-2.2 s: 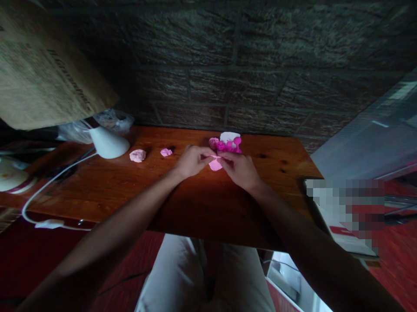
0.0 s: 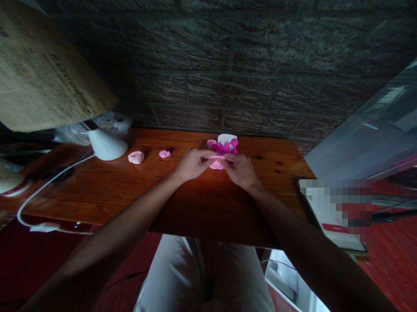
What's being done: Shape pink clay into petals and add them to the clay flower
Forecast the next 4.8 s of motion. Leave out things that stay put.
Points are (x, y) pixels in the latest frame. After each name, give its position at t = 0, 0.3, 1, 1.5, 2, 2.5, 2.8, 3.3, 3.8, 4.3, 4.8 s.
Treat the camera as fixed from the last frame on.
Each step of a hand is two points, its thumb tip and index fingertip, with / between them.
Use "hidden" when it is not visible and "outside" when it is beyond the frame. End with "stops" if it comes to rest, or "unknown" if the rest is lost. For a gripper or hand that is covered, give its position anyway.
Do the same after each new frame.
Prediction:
left hand: (216, 160)/(220, 160) (215, 158)/(218, 160) (217, 159)/(218, 160) (218, 160)/(214, 164) (217, 157)/(211, 167) (217, 157)/(213, 164) (214, 158)/(210, 168) (217, 159)/(218, 160) (214, 158)/(215, 162) (215, 158)/(217, 161) (216, 157)/(217, 158)
right hand: (219, 160)/(217, 165) (218, 160)/(216, 162) (219, 161)/(215, 163) (219, 162)/(216, 165) (220, 157)/(217, 156) (224, 155)/(221, 155) (221, 156)/(218, 157) stops

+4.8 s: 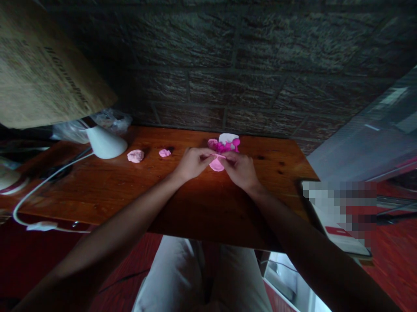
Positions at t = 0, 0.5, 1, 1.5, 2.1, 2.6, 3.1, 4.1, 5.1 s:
right hand: (220, 158)/(216, 158) (221, 156)/(217, 155) (220, 155)/(217, 154) (219, 158)/(225, 168) (218, 160)/(220, 168) (217, 159)/(219, 166) (219, 157)/(222, 167) (220, 159)/(217, 164) (221, 157)/(216, 157)

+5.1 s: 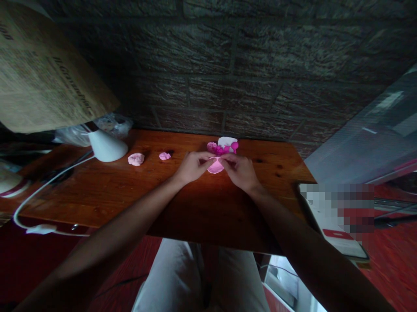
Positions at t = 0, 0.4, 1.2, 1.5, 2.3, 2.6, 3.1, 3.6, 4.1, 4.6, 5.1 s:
left hand: (217, 159)/(218, 159) (218, 162)/(216, 163) (214, 158)/(205, 167) (216, 159)/(204, 168) (218, 160)/(206, 172) (219, 159)/(208, 173) (219, 160)/(209, 173) (218, 160)/(210, 169) stops

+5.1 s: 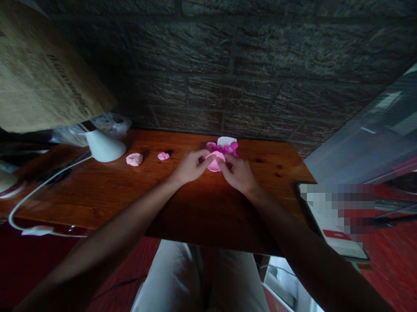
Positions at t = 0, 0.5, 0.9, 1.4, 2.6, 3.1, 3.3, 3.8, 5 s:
light pink clay petal: (215, 161) (215, 163) (215, 162) (216, 165) (215, 157) (216, 160) (214, 159) (216, 152) (218, 156)
left hand: (216, 156)/(210, 166) (216, 157)/(216, 162) (218, 158)/(214, 164) (218, 158)/(217, 162) (216, 159)/(218, 151) (213, 156)/(221, 151) (212, 156)/(220, 151) (212, 153)/(215, 140) (217, 159)/(218, 143)
right hand: (218, 159)/(221, 168) (219, 158)/(219, 163) (219, 158)/(217, 162) (219, 158)/(215, 157) (218, 160)/(214, 155) (220, 158)/(217, 150) (218, 157)/(216, 150) (225, 151)/(223, 145) (222, 154)/(222, 145)

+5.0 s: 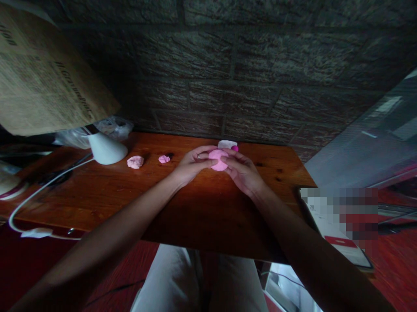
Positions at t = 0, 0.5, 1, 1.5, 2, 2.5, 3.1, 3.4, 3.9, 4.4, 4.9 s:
left hand: (218, 163)/(219, 148) (217, 162)/(218, 148) (216, 160)/(218, 149) (216, 160)/(216, 149) (217, 164)/(218, 149) (217, 164)/(217, 148) (218, 164)/(219, 150) (215, 162)/(216, 153) (211, 165)/(216, 152) (208, 165)/(212, 153) (214, 173)/(212, 169)
right hand: (222, 158)/(222, 150) (222, 159)/(221, 152) (221, 159)/(221, 155) (219, 160)/(218, 154) (220, 159)/(218, 153) (223, 156)/(221, 152) (221, 157)/(217, 154) (228, 152)/(222, 152) (225, 166)/(221, 160) (216, 183)/(214, 174) (225, 157)/(223, 165)

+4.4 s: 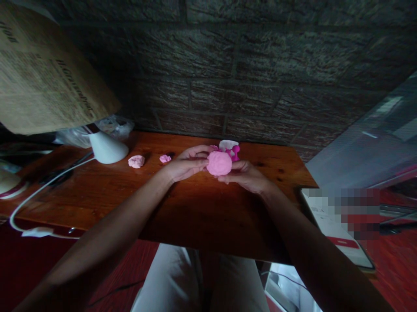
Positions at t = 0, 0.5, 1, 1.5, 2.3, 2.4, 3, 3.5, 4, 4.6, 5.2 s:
light pink clay petal: (220, 164) (221, 165) (220, 177) (217, 179) (217, 174) (217, 174) (216, 172) (216, 174) (216, 171) (219, 167) (221, 164)
left hand: (210, 165)/(214, 153) (216, 173)/(214, 168) (218, 169)/(219, 169) (216, 174)/(214, 178) (214, 172)/(212, 176) (213, 172)/(212, 176) (215, 169)/(215, 170) (215, 168)/(214, 172) (218, 165)/(210, 174) (220, 166)/(214, 174) (218, 165)/(214, 174)
right hand: (218, 182)/(216, 174) (227, 157)/(224, 165) (219, 168)/(216, 172) (219, 170)/(215, 173) (219, 168)/(216, 166) (219, 167)/(216, 166) (221, 167)/(217, 167) (219, 167)/(215, 168) (218, 166)/(219, 172) (220, 165)/(221, 172) (222, 164)/(220, 168)

